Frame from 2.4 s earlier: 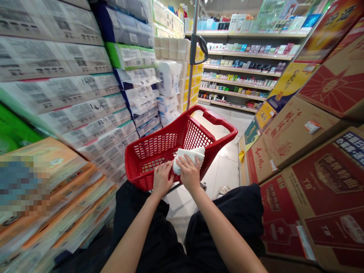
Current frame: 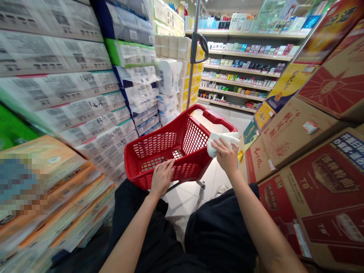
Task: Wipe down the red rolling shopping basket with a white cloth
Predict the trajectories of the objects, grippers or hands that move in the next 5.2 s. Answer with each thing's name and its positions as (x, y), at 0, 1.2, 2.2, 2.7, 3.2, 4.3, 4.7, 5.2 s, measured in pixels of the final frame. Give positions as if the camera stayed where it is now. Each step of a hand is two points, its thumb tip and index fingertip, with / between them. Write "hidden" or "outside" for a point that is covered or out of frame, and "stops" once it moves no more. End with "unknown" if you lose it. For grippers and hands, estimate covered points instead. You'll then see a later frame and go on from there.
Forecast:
white cloth: (223, 143) (207, 150) (200, 154) (214, 146) (191, 158) (211, 151) (216, 157) (243, 150)
left hand: (172, 169)/(175, 159) (172, 168)/(176, 158) (172, 168)/(176, 159) (172, 168)/(176, 159) (172, 168)/(176, 159) (164, 165)/(169, 158) (187, 170)/(194, 156) (189, 168)/(195, 156)
right hand: (217, 150)/(210, 145) (201, 156)/(194, 151) (194, 161)/(187, 155) (211, 153)/(202, 149) (185, 165)/(179, 159) (205, 158)/(198, 152) (209, 165)/(201, 158) (241, 157)/(232, 147)

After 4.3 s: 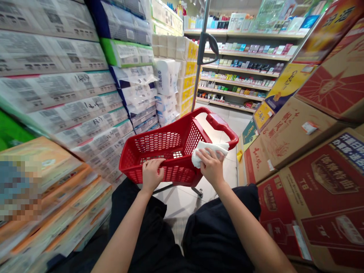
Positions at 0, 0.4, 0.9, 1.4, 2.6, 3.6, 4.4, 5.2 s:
white cloth: (209, 152) (214, 158) (242, 152) (222, 158) (243, 155) (242, 156) (223, 160) (208, 161)
left hand: (162, 166)/(167, 159) (185, 172)/(192, 158) (187, 170)/(193, 157) (186, 169)/(193, 158) (186, 170)/(193, 159) (185, 170)/(193, 159) stops
right hand: (203, 160)/(196, 153) (207, 167)/(199, 159) (239, 158)/(231, 149) (215, 166)/(206, 159) (235, 159)/(227, 151) (240, 163)/(229, 155) (216, 167)/(207, 159) (196, 169)/(190, 159)

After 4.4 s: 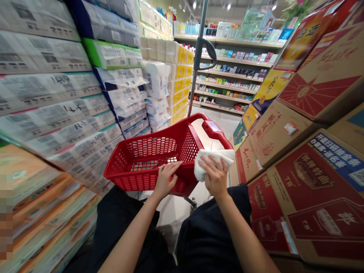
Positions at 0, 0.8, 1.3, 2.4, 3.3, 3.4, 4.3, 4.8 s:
white cloth: (213, 162) (199, 164) (231, 155) (226, 157) (234, 154) (232, 154) (233, 154) (202, 162)
right hand: (207, 170)/(198, 163) (187, 173)/(181, 163) (226, 160)/(220, 152) (216, 164)/(212, 156) (233, 158)/(228, 150) (229, 160)/(224, 152) (232, 158)/(225, 153) (192, 170)/(185, 163)

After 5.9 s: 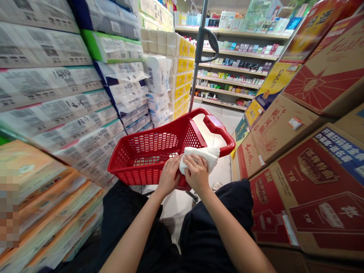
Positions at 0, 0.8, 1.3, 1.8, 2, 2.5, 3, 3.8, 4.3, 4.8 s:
white cloth: (200, 159) (215, 154) (229, 151) (220, 155) (200, 160) (235, 150) (203, 160) (230, 153) (200, 161) (234, 153)
right hand: (187, 166)/(181, 160) (204, 160)/(196, 155) (221, 157)/(213, 153) (208, 161)/(201, 156) (187, 168)/(180, 163) (233, 152)/(225, 149) (191, 165)/(184, 160) (224, 156)/(216, 152) (187, 167)/(180, 161) (230, 155)/(222, 152)

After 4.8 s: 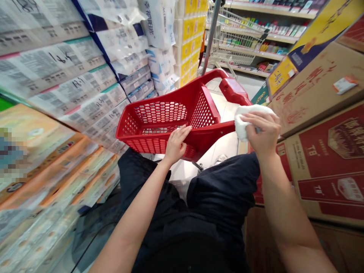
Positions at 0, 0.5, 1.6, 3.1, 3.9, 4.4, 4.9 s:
red rolling shopping basket: (177, 121) (178, 120) (178, 121) (177, 118) (201, 115) (215, 106) (221, 108)
white cloth: (253, 121) (220, 128) (216, 129) (253, 114) (253, 138) (211, 128) (254, 124)
left hand: (182, 144)/(192, 127) (183, 144)/(192, 127) (184, 143)/(192, 127) (186, 140)/(196, 126) (186, 123)/(192, 120) (183, 116)/(198, 118) (196, 124)/(201, 119)
right hand: (248, 123)/(238, 121) (205, 135)/(196, 130) (201, 135)/(193, 129) (256, 114)/(246, 114) (244, 142)/(235, 137) (196, 138)/(188, 129) (251, 133)/(238, 127)

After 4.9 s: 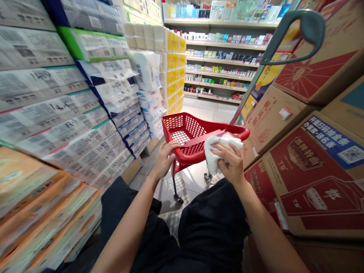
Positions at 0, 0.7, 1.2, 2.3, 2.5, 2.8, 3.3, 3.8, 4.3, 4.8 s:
red rolling shopping basket: (195, 139) (181, 137) (176, 138) (177, 138) (177, 137) (177, 134) (176, 138) (174, 137) (179, 141) (178, 135)
white cloth: (222, 150) (180, 160) (206, 144) (204, 146) (206, 145) (180, 155) (205, 148) (189, 153) (205, 150) (184, 154)
left hand: (175, 154)/(182, 147) (158, 168)/(161, 154) (158, 165)/(161, 151) (153, 168)/(160, 158) (154, 166)/(161, 156) (149, 168)/(159, 157) (153, 167)/(162, 156) (153, 168)/(161, 157) (155, 167)/(163, 156) (155, 167)/(163, 154)
right hand: (222, 157)/(211, 153) (162, 172)/(157, 159) (200, 152)/(192, 148) (199, 155)/(191, 151) (197, 153)/(190, 149) (167, 165)/(158, 158) (197, 157)/(189, 151) (184, 164)/(172, 160) (198, 160)/(189, 153) (172, 165)/(162, 159)

